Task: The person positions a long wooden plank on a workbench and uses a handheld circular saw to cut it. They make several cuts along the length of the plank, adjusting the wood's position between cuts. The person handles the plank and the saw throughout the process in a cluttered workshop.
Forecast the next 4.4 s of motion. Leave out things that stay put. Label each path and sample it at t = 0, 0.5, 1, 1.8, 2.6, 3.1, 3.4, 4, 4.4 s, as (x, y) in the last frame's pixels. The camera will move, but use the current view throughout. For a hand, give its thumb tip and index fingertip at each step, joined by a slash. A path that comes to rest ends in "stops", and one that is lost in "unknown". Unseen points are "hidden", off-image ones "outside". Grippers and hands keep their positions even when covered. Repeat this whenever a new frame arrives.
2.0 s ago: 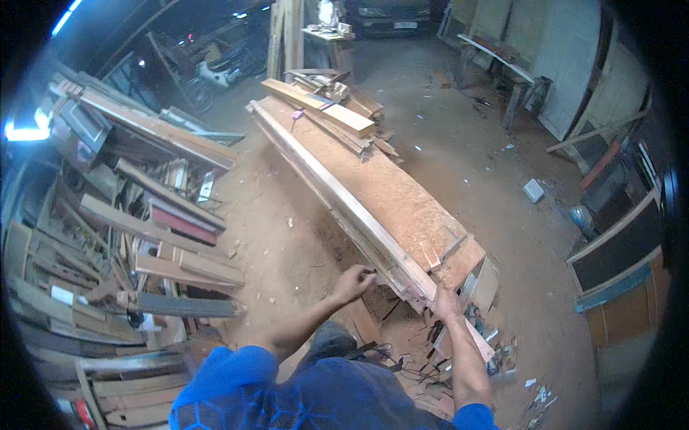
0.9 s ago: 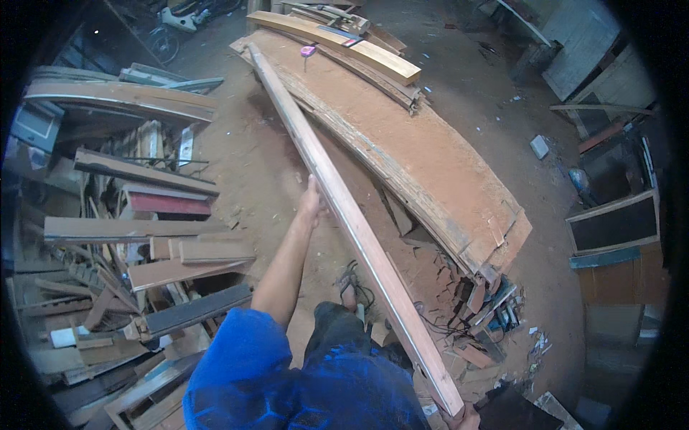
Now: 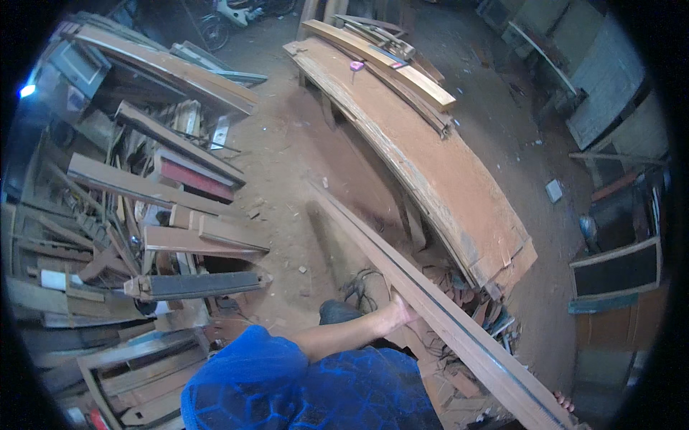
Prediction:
long wooden plank with reddish stain and dark groove: (431, 306) (447, 248) (410, 177) (364, 51) (261, 1) (192, 7) (165, 32) (154, 49) (169, 59)
wide pinkish notched plank with white painted edge: (164, 71) (164, 71) (164, 71) (164, 71) (164, 71) (164, 71) (164, 71) (164, 71) (136, 64)
left hand: (404, 276)/(423, 280) (380, 245)/(366, 233) (362, 183)/(355, 167) (317, 29)/(321, 39) (235, 30)/(235, 31) (206, 129)/(209, 136) (214, 132)/(221, 134) (161, 70)/(154, 81) (140, 67)/(142, 73)
right hand: (569, 407)/(575, 392) (632, 315)/(632, 293) (488, 56)/(483, 41) (368, 3)/outside outside (180, 1)/outside (152, 30)/(160, 15) (139, 53)/(143, 42) (150, 59)/(150, 64)

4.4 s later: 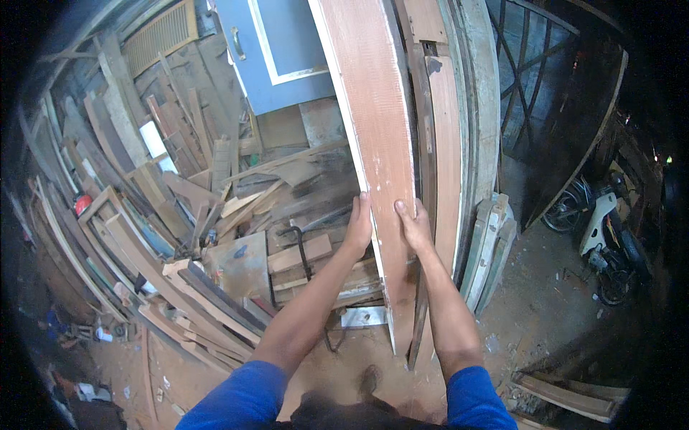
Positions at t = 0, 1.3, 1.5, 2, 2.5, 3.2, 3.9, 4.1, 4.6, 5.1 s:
wide pinkish notched plank with white painted edge: (383, 161) (277, 365) (257, 385) outside outside outside outside stops
left hand: (361, 193)/(369, 192) (148, 415)/outside outside outside outside outside unknown
right hand: (398, 203)/(402, 199) outside outside outside outside unknown

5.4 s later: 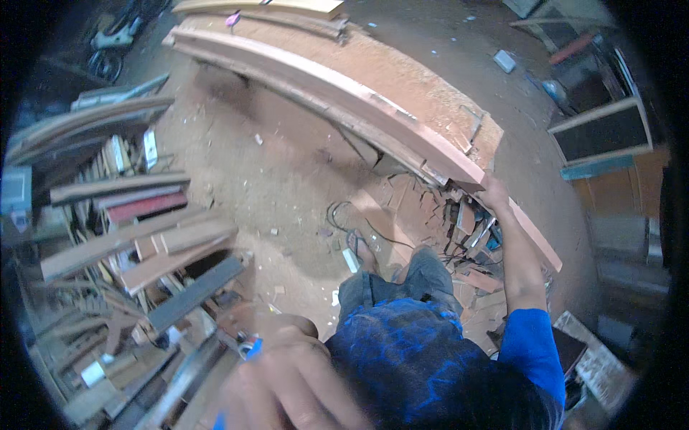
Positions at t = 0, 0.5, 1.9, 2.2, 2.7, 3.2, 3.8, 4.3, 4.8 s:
wide pinkish notched plank with white painted edge: (388, 116) (416, 140) (531, 226) stops
teal handheld circular saw: hidden hidden hidden (482, 244) (518, 255) (547, 304) (550, 327) (544, 309) (548, 299)
left hand: outside (462, 397)/(474, 395) (407, 310)/(398, 308) (384, 329)/(373, 330) (399, 346)/(388, 346) (498, 302)/(491, 296) (548, 297)/(541, 297) (533, 279)/(527, 272) (531, 279)/(522, 278)
right hand: (476, 194)/(485, 174) (482, 198)/(488, 173) (489, 300)/(490, 296) (488, 240)/(490, 235) (509, 236)/(514, 232) (551, 305)/(548, 304) (551, 348)/(554, 337) (548, 331)/(552, 318) (558, 321)/(559, 307)

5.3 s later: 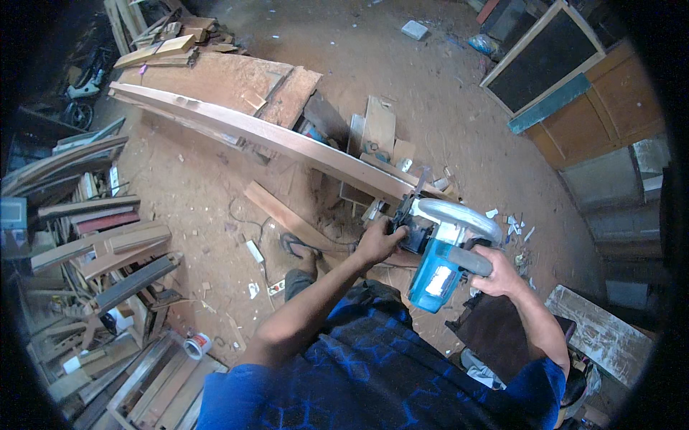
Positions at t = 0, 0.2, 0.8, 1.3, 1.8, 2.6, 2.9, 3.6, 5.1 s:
teal handheld circular saw: (447, 249) (444, 249) (442, 248) (441, 246) (434, 246) (429, 244) stops
left hand: (406, 227)/(397, 229) (402, 226)/(395, 225) (396, 223)/(391, 223) (394, 221)/(389, 223) (387, 221)/(383, 224) (382, 220)/(376, 220) (381, 219)/(376, 219) (379, 220)/(371, 219) (373, 214)/(362, 210)
right hand: (472, 280)/(470, 263) (463, 277)/(465, 259) (459, 275)/(465, 264) (455, 273)/(460, 257) (450, 274)/(454, 258) (447, 273)/(453, 257) (445, 275)/(450, 255) (445, 284)/(449, 263) (449, 289)/(454, 267)

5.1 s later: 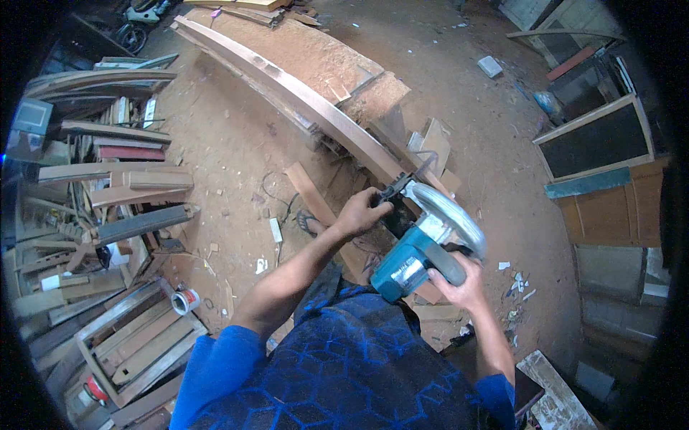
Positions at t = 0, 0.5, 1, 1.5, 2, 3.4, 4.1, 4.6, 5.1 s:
teal handheld circular saw: (425, 239) (490, 310) (497, 287) (402, 145) (324, 105) (329, 107) (329, 108) (325, 108) (323, 106)
left hand: (389, 206)/(381, 202) (409, 207)/(408, 216) (373, 204)/(375, 210) (281, 244)/(284, 249) (272, 145)/(270, 146) (344, 133)/(339, 136) (337, 132)/(333, 130) (344, 134)/(341, 134) (341, 136)/(346, 115)
right hand: (430, 275)/(438, 261) (491, 340)/(493, 335) (496, 314)/(501, 305) (404, 157)/(410, 146) (318, 111)/(326, 107) (370, 137)/(376, 132) (354, 141)/(370, 123) (367, 130)/(375, 129) (372, 127)/(382, 125)

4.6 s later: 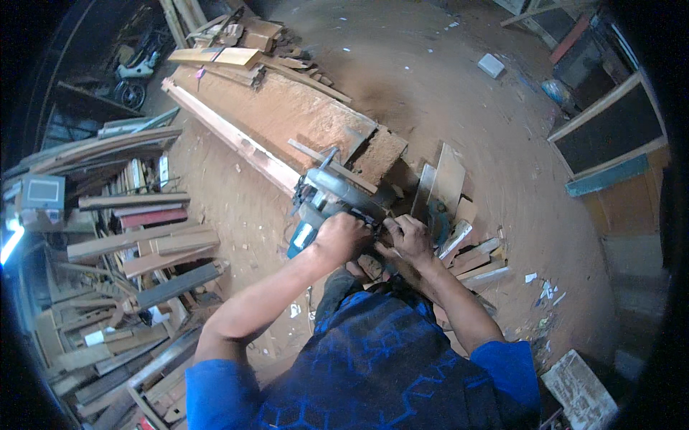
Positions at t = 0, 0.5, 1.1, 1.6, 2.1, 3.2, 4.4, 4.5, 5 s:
teal handheld circular saw: (334, 206) (331, 209) (325, 209) (348, 213) (463, 331) (475, 351) (438, 326) (435, 324) (411, 307)
left hand: (359, 239)/(356, 236) (355, 249)/(358, 225) (314, 213)/(308, 201) (320, 190)/(326, 193) (432, 297)/(429, 291) (446, 330)/(439, 318) (410, 303)/(406, 293) (406, 300)/(403, 290) (385, 283)/(384, 277)
right hand: (384, 227)/(393, 222) (389, 225)/(400, 218) (381, 223)/(390, 221) (344, 234)/(348, 214) (472, 373)/(479, 355) (481, 385)/(485, 372) (436, 358)/(447, 346) (432, 356)/(443, 345) (408, 338)/(421, 328)

